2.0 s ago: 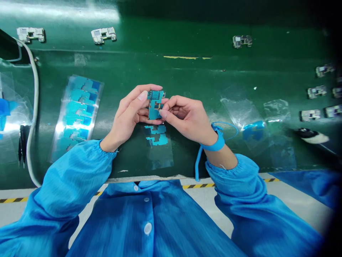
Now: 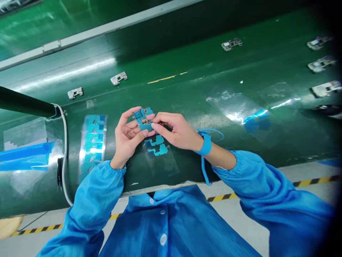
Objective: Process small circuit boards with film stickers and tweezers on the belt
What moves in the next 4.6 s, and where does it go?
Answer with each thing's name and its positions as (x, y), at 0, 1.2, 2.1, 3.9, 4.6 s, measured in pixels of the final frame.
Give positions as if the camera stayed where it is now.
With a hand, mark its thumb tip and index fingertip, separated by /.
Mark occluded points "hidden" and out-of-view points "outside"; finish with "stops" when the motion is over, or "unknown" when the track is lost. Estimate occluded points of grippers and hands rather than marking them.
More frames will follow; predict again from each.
small circuit board: (144, 119) (171, 53) (190, 65) stops
small circuit board: (119, 78) (119, 78) (133, 124) (137, 118) (133, 121)
blue film sticker: hidden hidden (156, 149) (150, 115) (150, 119)
left hand: (151, 132)/(140, 109) (136, 117)/(134, 106) (124, 111)/(141, 104) (128, 117)/(137, 114) (130, 114)/(129, 115)
right hand: (151, 126)/(154, 132) (166, 54)/(173, 55) (159, 155)/(151, 138) (147, 125)/(156, 116) (146, 126)/(156, 124)

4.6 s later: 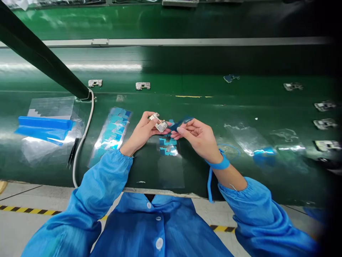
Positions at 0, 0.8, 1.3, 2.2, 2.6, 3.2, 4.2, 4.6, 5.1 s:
small circuit board: (158, 123) (170, 130) (169, 132) (169, 134) (169, 134) (169, 135) (171, 135) (175, 135) (182, 134)
blue film sticker: (179, 125) (171, 129) stops
left hand: (161, 116)/(157, 116) (166, 118)/(174, 118) (166, 118)/(175, 121) (168, 119)/(176, 122) (168, 119)/(176, 122) (169, 119)/(176, 122) (168, 119)/(176, 122) (176, 131)/(177, 122) (178, 131)/(176, 122)
right hand: (175, 130)/(181, 131) (170, 137)/(174, 137) (169, 139)/(174, 139) (169, 139)/(174, 139) (168, 139)/(174, 140) (169, 139)/(174, 139) (168, 139)/(175, 140) (169, 139)/(176, 139) (172, 137)/(175, 139)

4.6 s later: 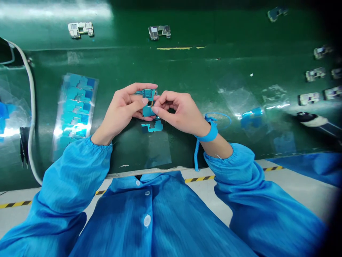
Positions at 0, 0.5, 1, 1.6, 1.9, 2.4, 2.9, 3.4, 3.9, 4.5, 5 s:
small circuit board: (149, 103) (167, 97) (170, 82) hidden hidden (162, 77) hidden hidden hidden hidden hidden
small circuit board: (160, 32) (160, 32) (160, 32) (160, 32) (160, 32) (160, 32) (144, 57) (126, 87) (138, 86) (139, 90) (134, 100)
blue film sticker: (149, 103) (150, 102) (145, 94) (148, 97) (147, 99) (148, 94) hidden hidden hidden hidden hidden
blue film sticker: hidden hidden hidden hidden hidden hidden (145, 129) (145, 129) (145, 129) (149, 113) (151, 80)
left hand: (155, 99)/(157, 87) (158, 100)/(156, 87) (149, 92)/(147, 76) (157, 100)/(154, 76) (158, 97)/(155, 84) (152, 89)/(147, 76) (134, 82)/(138, 76) (133, 76)/(141, 70) (145, 95)/(144, 88) (144, 90)/(140, 89) (146, 84)/(142, 79)
right hand: (149, 112)/(158, 112) (153, 109)/(157, 111) (150, 108)/(154, 109) (153, 103)/(156, 111) (152, 104)/(154, 115) (151, 94)/(156, 104) unknown

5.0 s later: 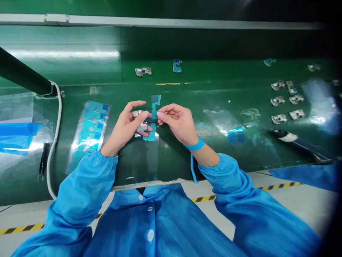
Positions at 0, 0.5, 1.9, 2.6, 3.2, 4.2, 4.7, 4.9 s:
blue film sticker: (154, 109) (154, 113) (147, 120) stops
left hand: (151, 112)/(147, 106) (153, 117)/(144, 104) (144, 103)/(153, 106) stops
right hand: (156, 117)/(159, 114) (158, 115)/(160, 118) (151, 125)/(154, 126) stops

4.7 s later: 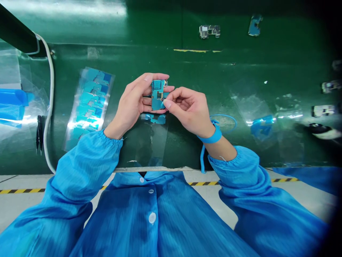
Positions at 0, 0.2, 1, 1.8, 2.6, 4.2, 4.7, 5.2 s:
small circuit board: (158, 95) (159, 95) (161, 94) (172, 83) (184, 83) (214, 5) stops
small circuit board: (209, 31) (209, 31) (209, 31) (209, 31) (209, 31) (264, 22) (165, 84) (141, 83)
blue film sticker: (158, 95) (158, 95) (160, 95) (159, 88) (165, 89) hidden hidden hidden
left hand: (155, 76)/(169, 79) (156, 72)/(168, 79) (160, 78)/(169, 78) (166, 84)/(166, 69) (172, 88)/(170, 73) (154, 75)/(155, 72) (160, 72)/(165, 66) (145, 76)/(155, 76)
right hand: (162, 103)/(166, 104) (162, 103)/(166, 104) (162, 103)/(166, 105) (174, 91)/(172, 94) (178, 90)/(170, 108) (251, 30)/(261, 28) (161, 75)/(159, 73) (156, 121)/(153, 106)

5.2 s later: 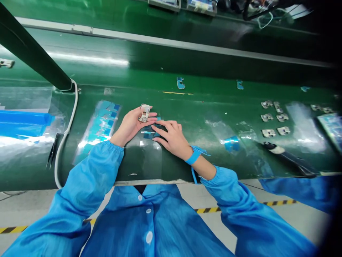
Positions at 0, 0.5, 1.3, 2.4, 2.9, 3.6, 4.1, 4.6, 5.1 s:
small circuit board: (145, 113) (148, 111) (152, 114) (160, 120) stops
blue film sticker: (151, 136) (154, 142) (162, 116) (159, 120) stops
left hand: (146, 108)/(152, 108) (151, 114)/(147, 113) (166, 121)/(157, 116) (160, 110)/(161, 109) (158, 108)/(163, 111) (158, 109)/(163, 111) (158, 109)/(164, 111) (158, 107)/(164, 112) (163, 118)/(164, 111)
right hand: (153, 140)/(151, 128) (161, 140)/(155, 141) (164, 121)/(164, 118) (162, 125)/(164, 128) (162, 126)/(164, 128) (162, 127)/(165, 128) (160, 127)/(165, 128) stops

